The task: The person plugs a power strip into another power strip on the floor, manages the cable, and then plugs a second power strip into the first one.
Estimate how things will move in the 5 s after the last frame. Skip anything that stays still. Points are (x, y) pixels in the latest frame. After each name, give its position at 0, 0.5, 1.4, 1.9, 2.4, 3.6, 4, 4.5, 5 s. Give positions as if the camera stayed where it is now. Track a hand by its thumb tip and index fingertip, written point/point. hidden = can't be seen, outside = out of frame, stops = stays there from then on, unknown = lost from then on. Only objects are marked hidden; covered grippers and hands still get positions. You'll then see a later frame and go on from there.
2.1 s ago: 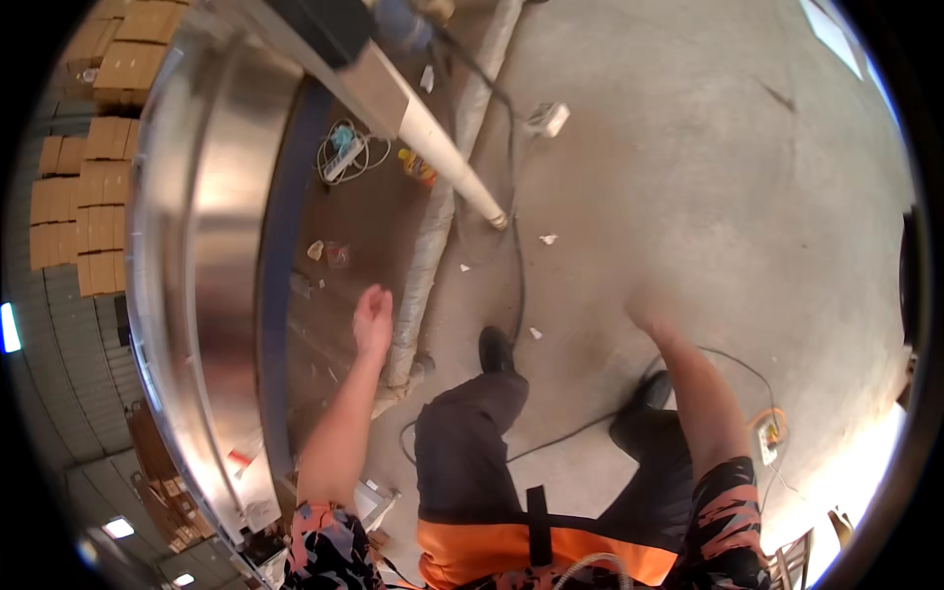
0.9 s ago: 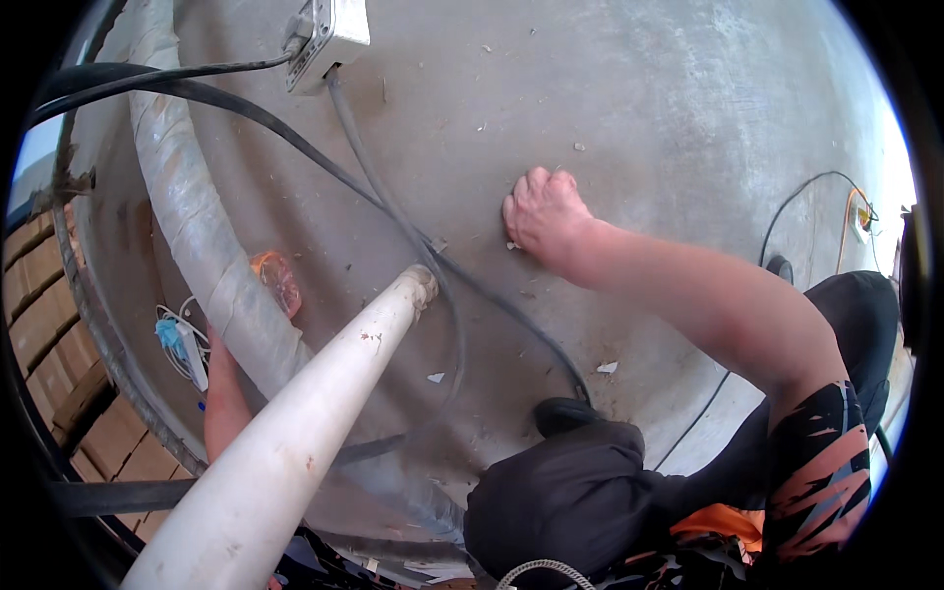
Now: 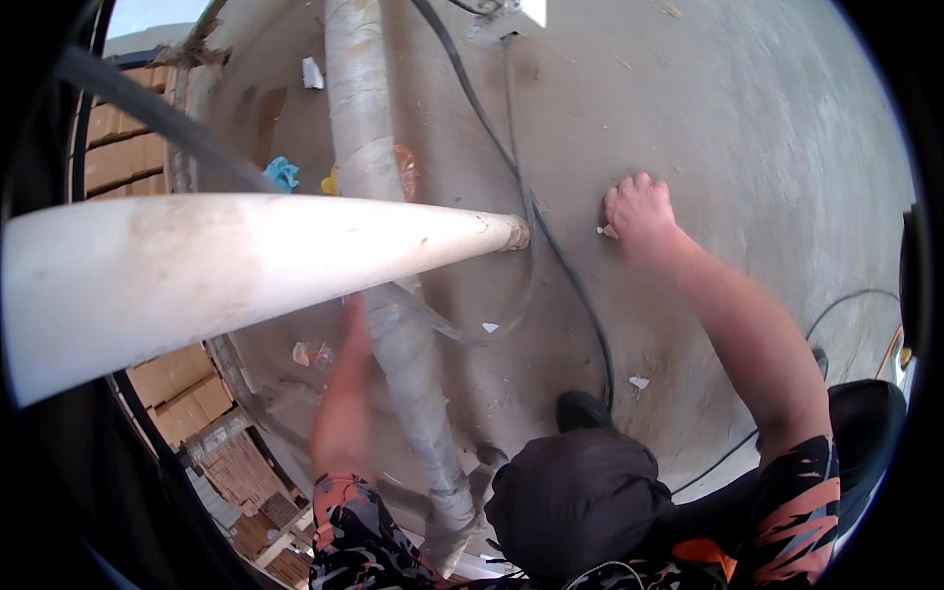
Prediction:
white power strip with blue sockets: (287, 317) (292, 415) hidden hidden hidden hidden hidden hidden hidden
left hand: (368, 296)/(367, 304) (266, 427)/(274, 414) unknown
right hand: (631, 240)/(626, 204) (632, 271)/(640, 237) unknown

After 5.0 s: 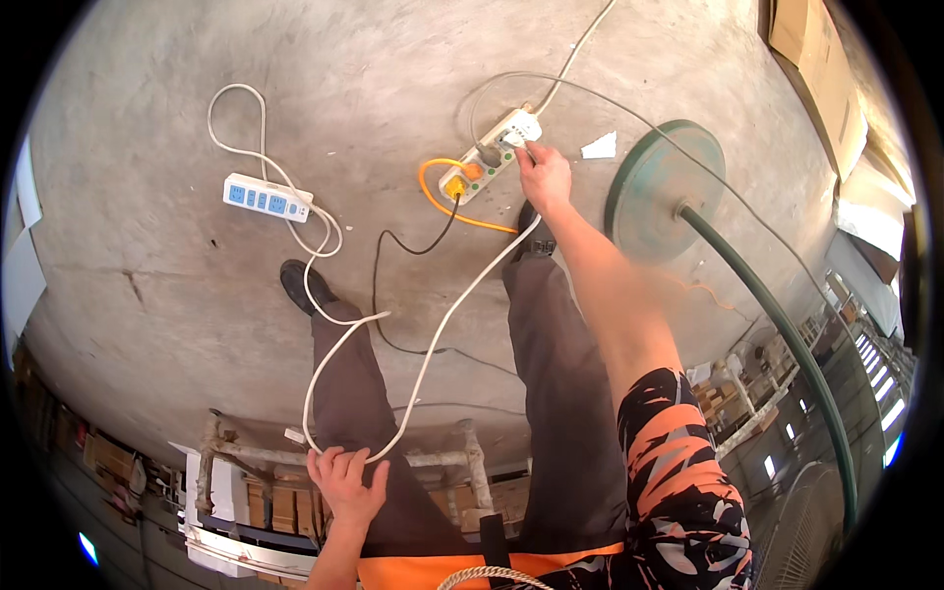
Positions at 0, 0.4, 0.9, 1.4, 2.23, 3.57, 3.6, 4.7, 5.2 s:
white plug with cord: (515, 140) (514, 144) (516, 138) (515, 140) (521, 138) (429, 296) (428, 295) (533, 142) (522, 142)
left hand: (380, 466)/(366, 454) (383, 470)/(359, 453) (385, 470)/(358, 450) (384, 472)/(356, 453) (382, 477)/(353, 455) (404, 303)/(424, 275) (404, 304)/(425, 276) (434, 304)/(427, 274) (433, 305)/(427, 277)
right hand: (521, 152)/(527, 150) (521, 156)/(528, 156) (515, 145)/(530, 150) (513, 148)/(529, 155) (517, 146)/(535, 149) (433, 309)/(433, 284) (431, 309)/(431, 284) (537, 149)/(545, 143) (522, 151)/(533, 153)

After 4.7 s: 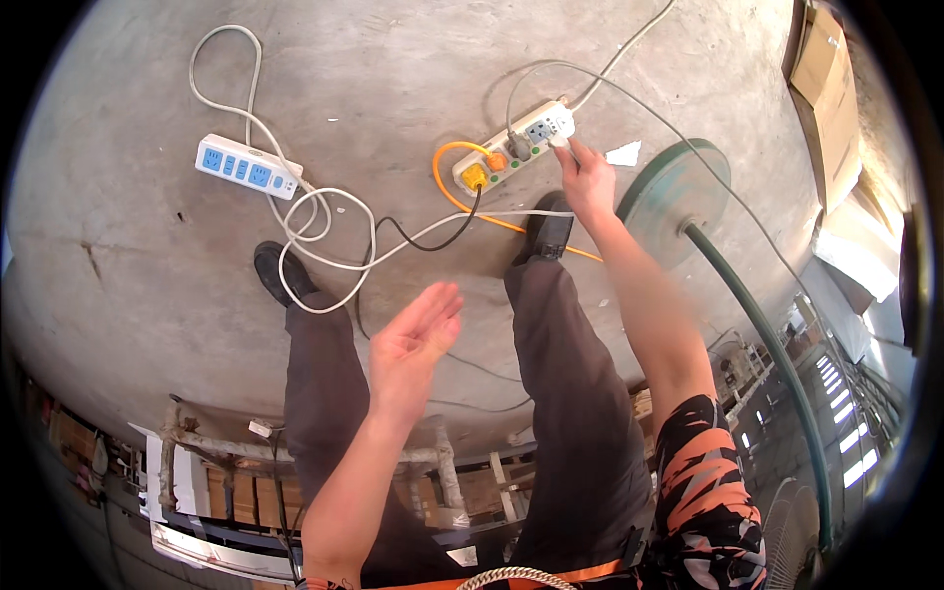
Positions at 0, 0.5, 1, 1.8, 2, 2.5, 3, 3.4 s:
white power strip with blue sockets: (248, 167) (248, 167) (248, 167) (248, 167) (248, 167) (248, 167) (241, 167) (205, 226)
white plug with cord: (558, 140) (544, 138) (537, 133) (551, 133) stops
left hand: (452, 323)/(440, 283) (451, 324)/(441, 288) (452, 332)/(441, 290) (436, 344)/(428, 300) (441, 348)/(436, 309) (409, 315)/(402, 283) (292, 162)/(274, 174) (263, 218)/(246, 204)
right hand: (562, 149)/(570, 144) (544, 148)/(555, 152) (537, 138)/(548, 147) (549, 137)/(559, 140) (549, 136)/(559, 139) (554, 140)/(565, 143) (556, 139)/(566, 143) (548, 135)/(561, 139)

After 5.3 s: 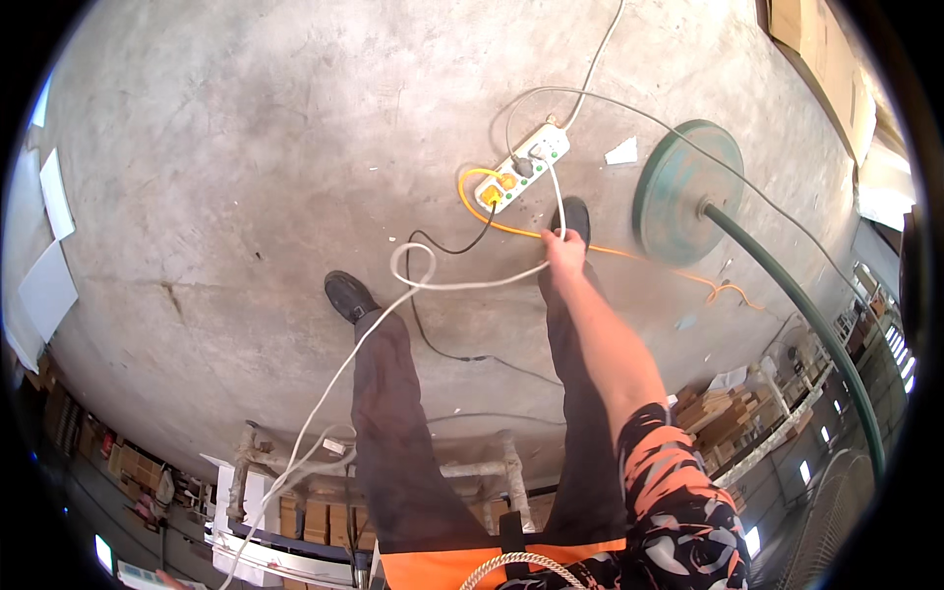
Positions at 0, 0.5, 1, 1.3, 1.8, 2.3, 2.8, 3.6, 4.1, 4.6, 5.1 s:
white power strip with blue sockets: hidden hidden hidden (263, 190) (374, 176) (404, 212) (298, 335) (369, 309) (350, 306) (347, 306) (293, 378)
gray fan plug with cord: (522, 167) (522, 167) (522, 167) (522, 167) (522, 167) (522, 167) (522, 167) (524, 162) (523, 173) (468, 252) (382, 356)
right hand: (545, 229)/(551, 229) (573, 146)/(564, 152) (503, 238)/(506, 233) (539, 246)/(547, 237) (540, 163)/(543, 167) (540, 172)/(544, 157) (604, 278)/(614, 264) (525, 173)/(543, 165) (524, 181)/(546, 177) (483, 248)/(507, 263) (418, 333)/(427, 378)

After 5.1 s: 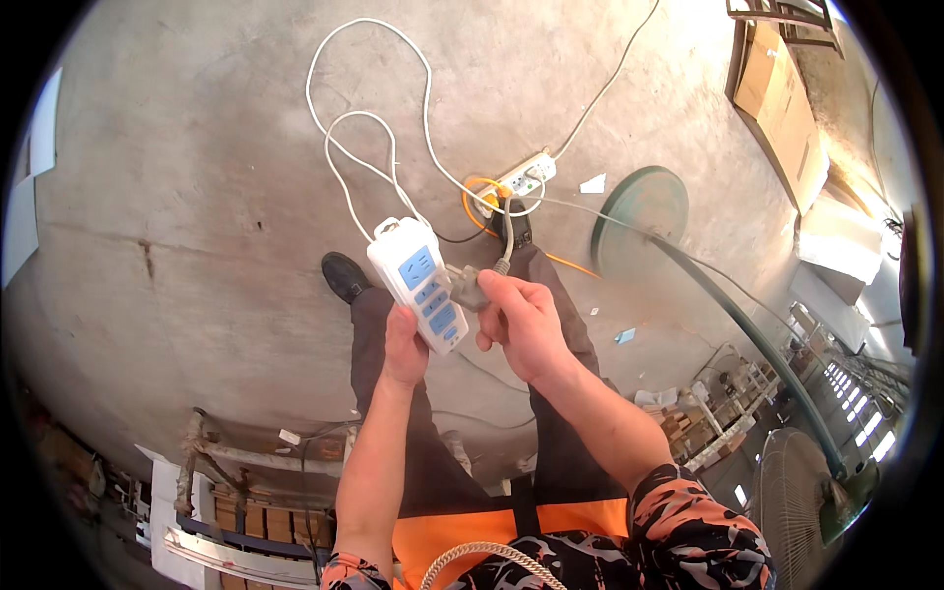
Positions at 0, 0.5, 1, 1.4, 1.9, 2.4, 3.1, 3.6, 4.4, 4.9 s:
white power strip with blue sockets: (420, 286) (417, 336) (238, 439) hidden hidden hidden hidden hidden hidden hidden
gray fan plug with cord: (468, 286) (521, 377) (804, 523) hidden hidden hidden hidden hidden hidden hidden
left hand: (396, 304)/(436, 276) (378, 364)/(426, 325) (165, 493)/(242, 341) unknown
right hand: (489, 274)/(487, 312) (534, 362)/(531, 402) (798, 526)/(815, 468) unknown

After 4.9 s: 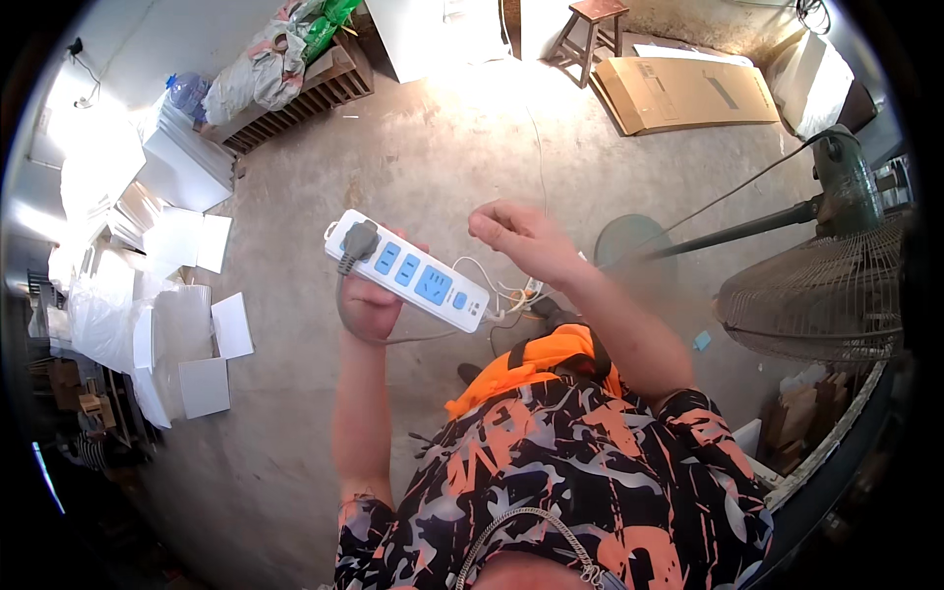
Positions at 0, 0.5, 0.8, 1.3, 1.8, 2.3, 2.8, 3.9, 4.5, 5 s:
white power strip with blue sockets: (407, 271) (414, 270) (410, 258) (423, 247) (429, 253) (454, 260) (450, 253) (365, 233) (379, 254) (367, 269)
gray fan plug with cord: (358, 242) (369, 240) (363, 228) (376, 214) (382, 218) (413, 228) (402, 221) (303, 218) (308, 238) (309, 260)
left hand: (393, 298)/(392, 230) (386, 294)/(391, 217) (380, 284)/(390, 205) (388, 271)/(401, 194) (393, 279)/(409, 199) (435, 298)/(444, 210) (420, 290)/(428, 195) (336, 275)/(326, 187) (352, 299)/(332, 209) (340, 302)/(337, 244)
right hand: (476, 222)/(475, 234) (450, 303)/(439, 292) (451, 303)/(435, 283) (462, 290)/(445, 276) (461, 296)/(441, 277) (508, 302)/(485, 277) (506, 305)/(490, 264) (465, 285)/(459, 275) (505, 293)/(500, 286) (493, 300)/(490, 296)

